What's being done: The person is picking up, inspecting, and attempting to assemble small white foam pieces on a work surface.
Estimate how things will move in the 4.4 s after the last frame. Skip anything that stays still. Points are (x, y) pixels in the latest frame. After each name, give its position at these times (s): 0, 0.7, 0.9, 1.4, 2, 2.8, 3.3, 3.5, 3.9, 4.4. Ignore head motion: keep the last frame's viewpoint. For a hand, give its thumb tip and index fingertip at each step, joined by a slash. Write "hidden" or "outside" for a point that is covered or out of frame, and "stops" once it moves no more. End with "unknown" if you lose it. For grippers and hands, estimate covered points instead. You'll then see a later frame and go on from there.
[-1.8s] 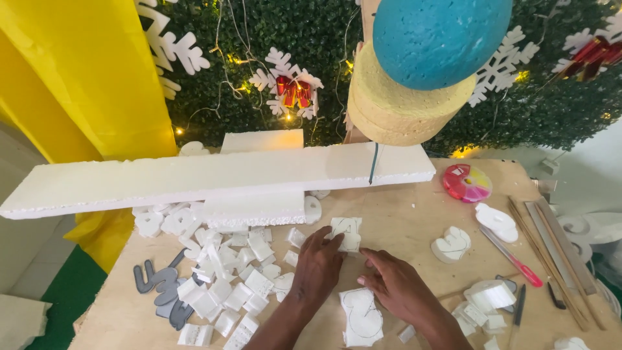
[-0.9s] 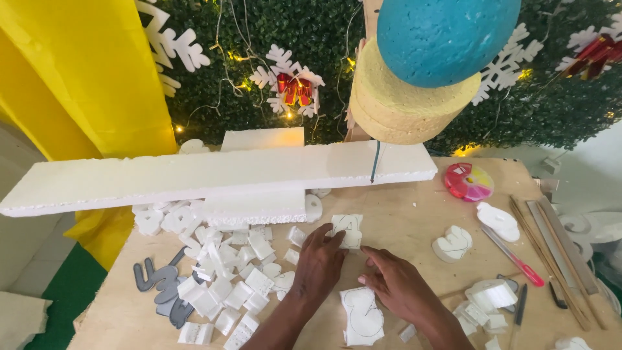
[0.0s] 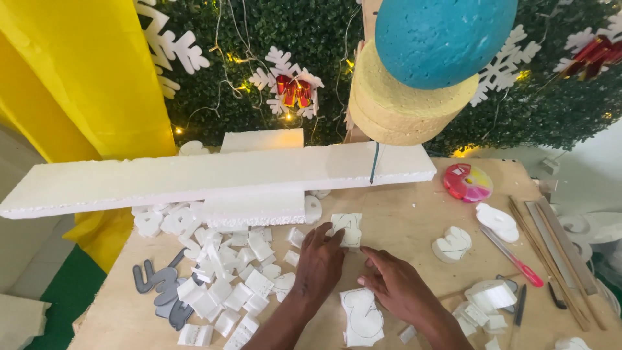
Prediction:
left hand: (339, 248)/(342, 231) (339, 245)/(341, 229) (336, 244)/(342, 229) (339, 244)/(341, 227) (339, 243)/(341, 225) (341, 242)/(341, 225) (340, 241)/(340, 225) (339, 241)/(340, 225) (337, 240)/(338, 225) (322, 255)/(330, 236)

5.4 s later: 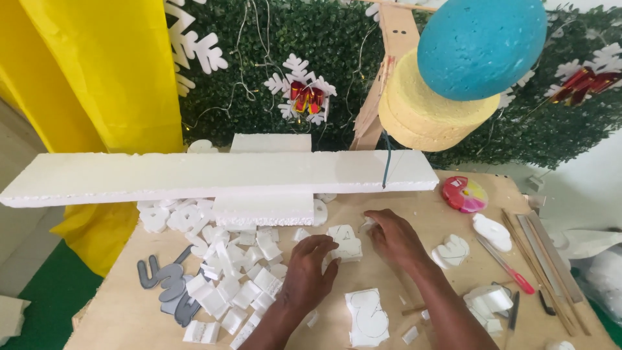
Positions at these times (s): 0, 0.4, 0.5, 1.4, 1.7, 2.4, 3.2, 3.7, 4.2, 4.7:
white foam block with traced outline: (344, 243) (346, 242) (345, 242) (347, 249) (357, 245) (356, 237) (356, 241) (362, 249) (359, 244) (365, 248)
small white foam offcut: (367, 224) (406, 240) (419, 244) (436, 233) stops
left hand: (337, 260)/(336, 246) (337, 261)/(336, 246) (338, 261)/(337, 246) (338, 256)/(335, 236) (346, 254)/(339, 230) (346, 252)/(334, 223) (343, 253)/(336, 222) (352, 262)/(346, 232) (354, 262)/(339, 235) (350, 265)/(346, 243)
right hand: (376, 228)/(367, 214) (415, 242)/(410, 230) (438, 250)/(421, 228) (361, 266)/(360, 251) (377, 258)/(371, 232) (374, 254)/(377, 225) (374, 253)/(370, 230) (381, 248)/(378, 230) (358, 271)/(372, 223) (369, 271)/(374, 226)

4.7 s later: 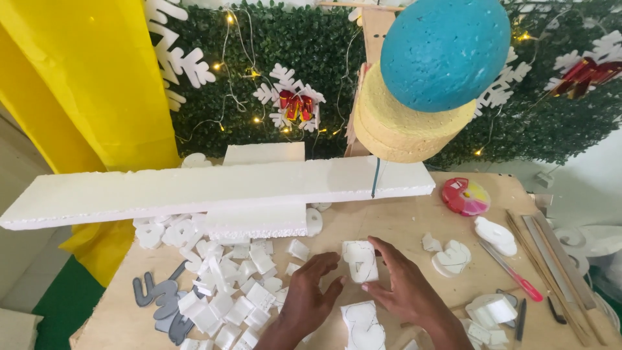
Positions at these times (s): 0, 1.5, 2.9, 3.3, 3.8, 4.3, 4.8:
white foam block with traced outline: (360, 261) (370, 256) stops
right hand: (364, 286)/(369, 237) (374, 276)/(372, 252) (369, 273)/(373, 249) stops

